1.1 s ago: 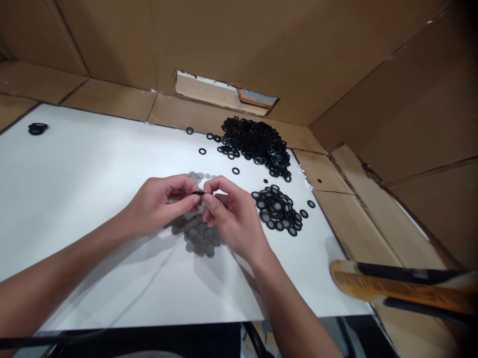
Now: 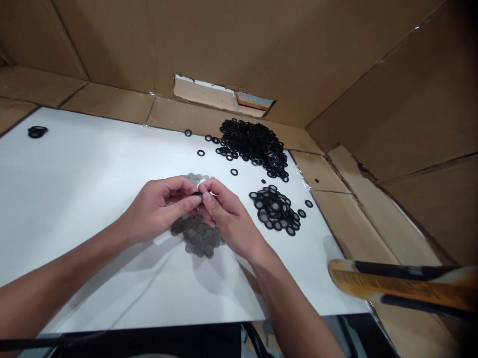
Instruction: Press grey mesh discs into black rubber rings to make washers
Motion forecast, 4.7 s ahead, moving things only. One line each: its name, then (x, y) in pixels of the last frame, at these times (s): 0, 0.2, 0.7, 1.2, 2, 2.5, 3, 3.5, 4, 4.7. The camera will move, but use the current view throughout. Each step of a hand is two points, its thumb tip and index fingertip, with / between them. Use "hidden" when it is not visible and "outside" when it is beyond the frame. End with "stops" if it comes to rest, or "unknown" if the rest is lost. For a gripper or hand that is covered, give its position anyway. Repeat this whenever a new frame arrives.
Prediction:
black rubber ring with mesh disc: (198, 194) (197, 193) (196, 188) (191, 189) (196, 192) (193, 185) (196, 189) (195, 192) (193, 185) (195, 190)
left hand: (201, 199)/(200, 204) (201, 198)/(199, 203) (201, 189)/(198, 192) (198, 188)/(194, 195) (201, 193)/(199, 198) (197, 185)/(197, 187) (203, 192)/(201, 197) (200, 192)/(201, 198) (198, 185)/(197, 186) (200, 190)/(201, 195)
right hand: (200, 189)/(203, 203) (202, 189)/(203, 202) (203, 186)/(203, 192) (199, 191)/(199, 196) (199, 199)/(202, 203) (200, 189)/(200, 192) (202, 187)/(204, 194) (198, 196)/(201, 201) (198, 191)/(198, 192) (199, 192)/(202, 199)

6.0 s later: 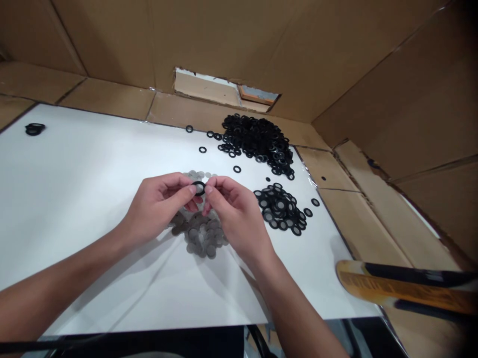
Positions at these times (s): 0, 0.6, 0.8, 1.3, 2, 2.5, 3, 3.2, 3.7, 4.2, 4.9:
black rubber ring with mesh disc: (198, 188) (197, 183) (193, 190) (190, 200) (192, 202) (195, 214) (194, 200) (192, 192) (191, 190) (194, 187) (199, 193)
left hand: (200, 186)/(201, 200) (197, 186)/(197, 178) (183, 189)/(195, 183) (178, 193)/(198, 190) (172, 201)/(191, 197) (184, 216)/(188, 213) (187, 203)/(194, 201) (191, 195)/(193, 197) (193, 192)/(194, 194) (194, 189)/(192, 188) (201, 195)/(198, 196)
right hand: (202, 185)/(204, 193) (207, 190)/(204, 192) (209, 197)/(197, 200) (196, 215)/(200, 217) (217, 203)/(205, 208) (217, 202)/(205, 199) (209, 201)/(205, 201) (203, 198)/(202, 200) (201, 197)/(202, 199) (205, 191)/(205, 197) (207, 190)/(207, 196)

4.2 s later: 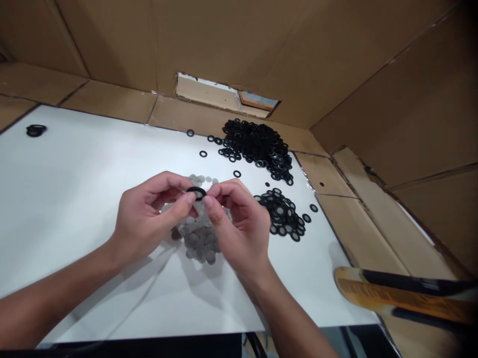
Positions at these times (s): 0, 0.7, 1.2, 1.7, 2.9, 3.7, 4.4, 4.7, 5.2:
black rubber ring: hidden hidden hidden hidden hidden (190, 186) (172, 171) (185, 181) (199, 191)
left hand: (195, 195)/(193, 193) (202, 201)/(199, 201) (200, 200)/(198, 200) (203, 199)/(201, 200) (190, 188)/(190, 185) (191, 184)/(192, 185) (172, 161)/(171, 173) (185, 173)/(182, 179) (197, 195)/(197, 192)

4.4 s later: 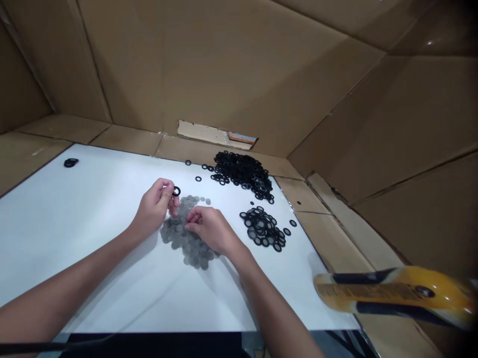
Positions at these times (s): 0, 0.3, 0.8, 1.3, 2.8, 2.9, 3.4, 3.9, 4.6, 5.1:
black rubber ring: (176, 191) (185, 198) (195, 205) (194, 208) (190, 207) (190, 207) (191, 211) (191, 210) (191, 209) (191, 203)
left hand: (177, 184)/(175, 193) (186, 192)/(183, 197) (194, 208)/(194, 206) (196, 210)/(195, 211) (197, 206)/(195, 211) (197, 207)/(195, 212) (197, 211)/(194, 217) (195, 209)/(193, 216) (196, 208)/(195, 214) (195, 202)/(194, 205)
right hand: (187, 226)/(186, 225) (194, 212)/(194, 212) (193, 205)/(196, 203) (192, 211)/(200, 210) (195, 203)/(196, 210) (195, 204)/(196, 211) (194, 209)/(196, 215) (195, 209)/(198, 215) (193, 212)/(196, 216) (195, 206)/(197, 210)

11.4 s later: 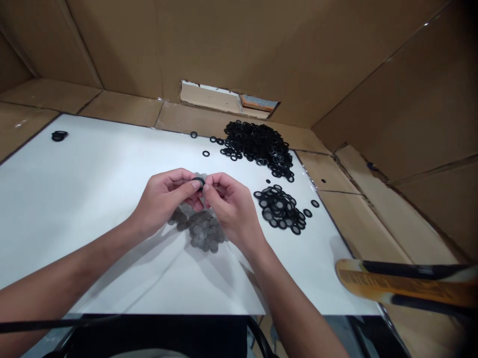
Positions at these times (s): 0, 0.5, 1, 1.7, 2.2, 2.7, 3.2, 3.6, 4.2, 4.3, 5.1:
black rubber ring: (198, 184) (197, 183) (197, 181) (197, 184) (201, 188) (288, 200) hidden hidden hidden hidden hidden
grey mesh disc: (198, 185) (197, 184) (197, 182) (197, 185) (201, 189) (288, 200) hidden hidden hidden hidden hidden
black rubber ring: hidden hidden hidden hidden hidden hidden hidden (213, 164) (171, 158) (172, 159) (208, 178)
left hand: (203, 183)/(203, 188) (202, 181)/(202, 186) (203, 182)/(200, 184) (203, 183)/(202, 186) (208, 186)/(204, 188) (185, 175)/(185, 171) (162, 165)/(162, 160) (189, 171)/(189, 162) (188, 153)/(180, 156) (188, 154)/(180, 157) (213, 179)/(205, 178)
right hand: (203, 185)/(205, 194) (202, 185)/(204, 194) (203, 182)/(204, 191) (204, 183)/(205, 193) (212, 184)/(212, 190) (284, 194)/(288, 194) (226, 159)/(230, 151) (209, 166)/(212, 159) (195, 207)/(196, 205) (197, 204)/(197, 205) (215, 178)/(215, 177)

